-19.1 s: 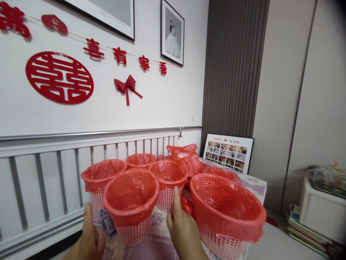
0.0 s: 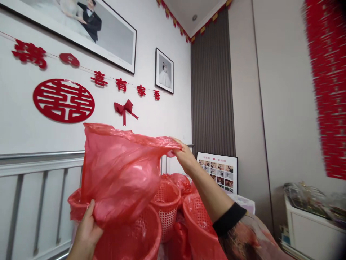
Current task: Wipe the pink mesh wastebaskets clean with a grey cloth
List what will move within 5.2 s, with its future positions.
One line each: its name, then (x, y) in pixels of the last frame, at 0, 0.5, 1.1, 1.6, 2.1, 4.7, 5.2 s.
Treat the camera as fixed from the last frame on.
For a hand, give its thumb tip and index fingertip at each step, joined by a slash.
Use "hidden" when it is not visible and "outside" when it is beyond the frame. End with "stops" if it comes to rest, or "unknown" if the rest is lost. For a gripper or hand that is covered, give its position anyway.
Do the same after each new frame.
red plastic bag: (123, 173) (119, 191) (119, 206) (137, 209) (137, 204) (123, 173) (118, 168)
white cotton stuffing: hidden (133, 177) hidden hidden hidden (132, 246) (132, 246)
right hand: (169, 144)/(166, 142) (146, 182)/(142, 182) (137, 247)/(129, 239) (147, 179)/(150, 164) (151, 172)/(150, 174) (170, 237)/(170, 195) (186, 259)/(179, 213)

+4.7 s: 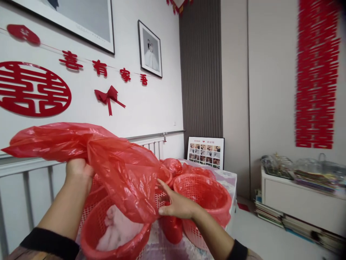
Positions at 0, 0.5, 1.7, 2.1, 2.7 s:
red plastic bag: (105, 162) (100, 158) (99, 162) stops
left hand: (84, 141)/(86, 140) (82, 143)/(82, 139) (73, 146)/(77, 140) stops
right hand: (158, 215)/(159, 179) (173, 231)/(168, 193) (167, 250)/(160, 202) (167, 256)/(158, 207) (167, 258)/(157, 209)

